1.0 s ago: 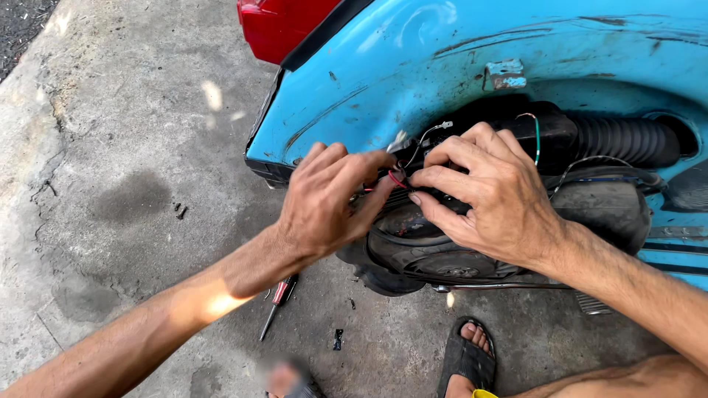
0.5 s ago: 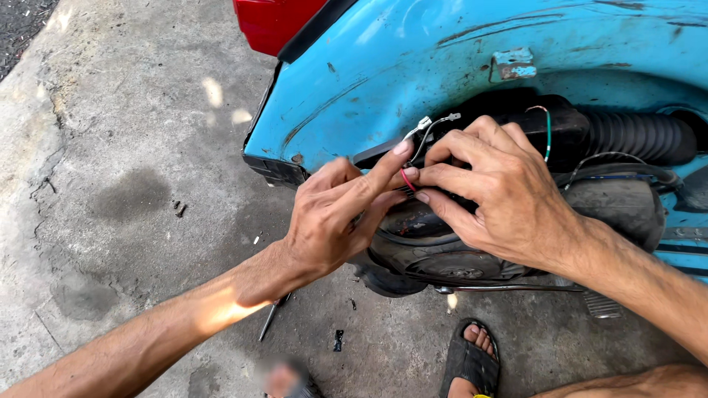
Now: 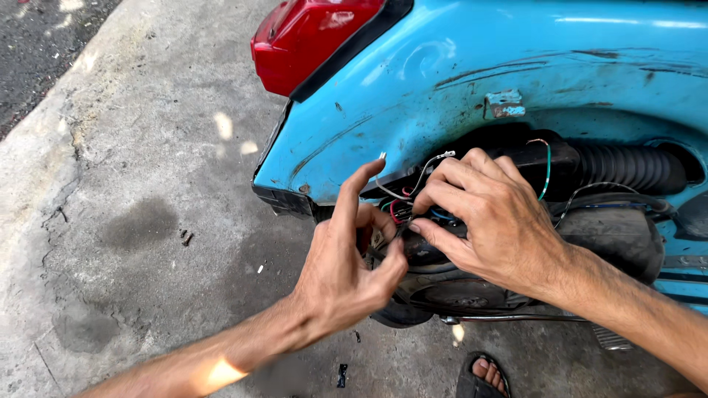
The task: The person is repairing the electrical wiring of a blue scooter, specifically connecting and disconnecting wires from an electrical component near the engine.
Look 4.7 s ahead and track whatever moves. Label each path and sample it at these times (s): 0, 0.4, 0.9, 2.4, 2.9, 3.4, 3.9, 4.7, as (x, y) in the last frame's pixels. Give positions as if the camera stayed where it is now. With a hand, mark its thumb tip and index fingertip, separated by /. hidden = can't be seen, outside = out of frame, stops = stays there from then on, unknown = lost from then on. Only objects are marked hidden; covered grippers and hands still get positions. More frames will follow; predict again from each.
bundle of red, green and white wires: (398, 206) (392, 208) (391, 205) (398, 197) (411, 212) (420, 191) (409, 189) (391, 194)
scrap of black electrical tape: (396, 232) hidden hidden (381, 351) stops
left hand: (395, 252)/(387, 166) (398, 297)/(412, 295) (380, 354)/(401, 345) (379, 215)/(378, 212) (403, 209)/(411, 203) (375, 216)/(374, 212) (377, 200)/(375, 204) (382, 207)/(377, 186)
right hand: (412, 226)/(423, 213) (409, 229)/(420, 213) (417, 229)/(412, 211) (428, 218)/(425, 213) (406, 205)/(418, 200) (402, 198)/(402, 189) (405, 186)/(423, 193) (409, 211)/(407, 204)

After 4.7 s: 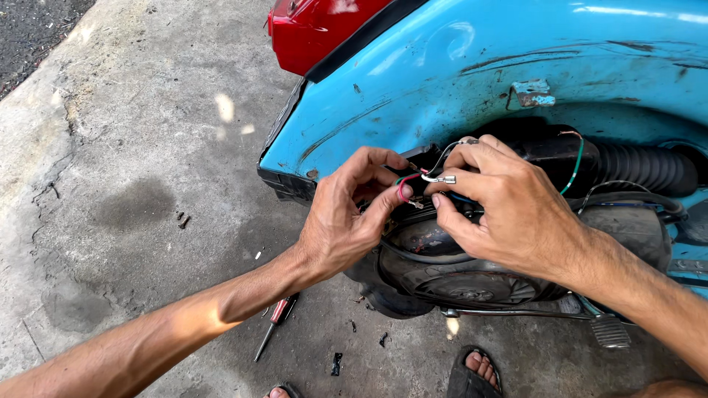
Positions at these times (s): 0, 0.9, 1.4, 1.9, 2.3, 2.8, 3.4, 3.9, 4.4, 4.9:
bundle of red, green and white wires: (418, 178) (417, 179) (451, 166) (456, 149) (447, 150) (437, 141) (481, 127) (440, 145) (425, 157) (452, 148)
short red wire with metal connector: (385, 205) (385, 205) (385, 205) hidden hidden hidden (396, 189) (390, 202) (400, 208) (355, 214)
left hand: (410, 191)/(405, 169) (399, 186)/(396, 170) (433, 189)/(437, 165) (387, 203)/(384, 207) (385, 207)/(392, 207) (389, 207)/(394, 207) (394, 201)/(387, 193) (389, 212)/(388, 207) (394, 212)/(388, 216) (345, 206)/(349, 203)
right hand: (436, 197)/(433, 190) (444, 201)/(442, 192) (440, 179)/(451, 166) (442, 167)/(482, 186) (443, 165)/(468, 143) (448, 157)/(438, 160) (447, 155)/(454, 146) (431, 188)/(407, 171) (422, 206)/(428, 197) (486, 162)/(474, 162)

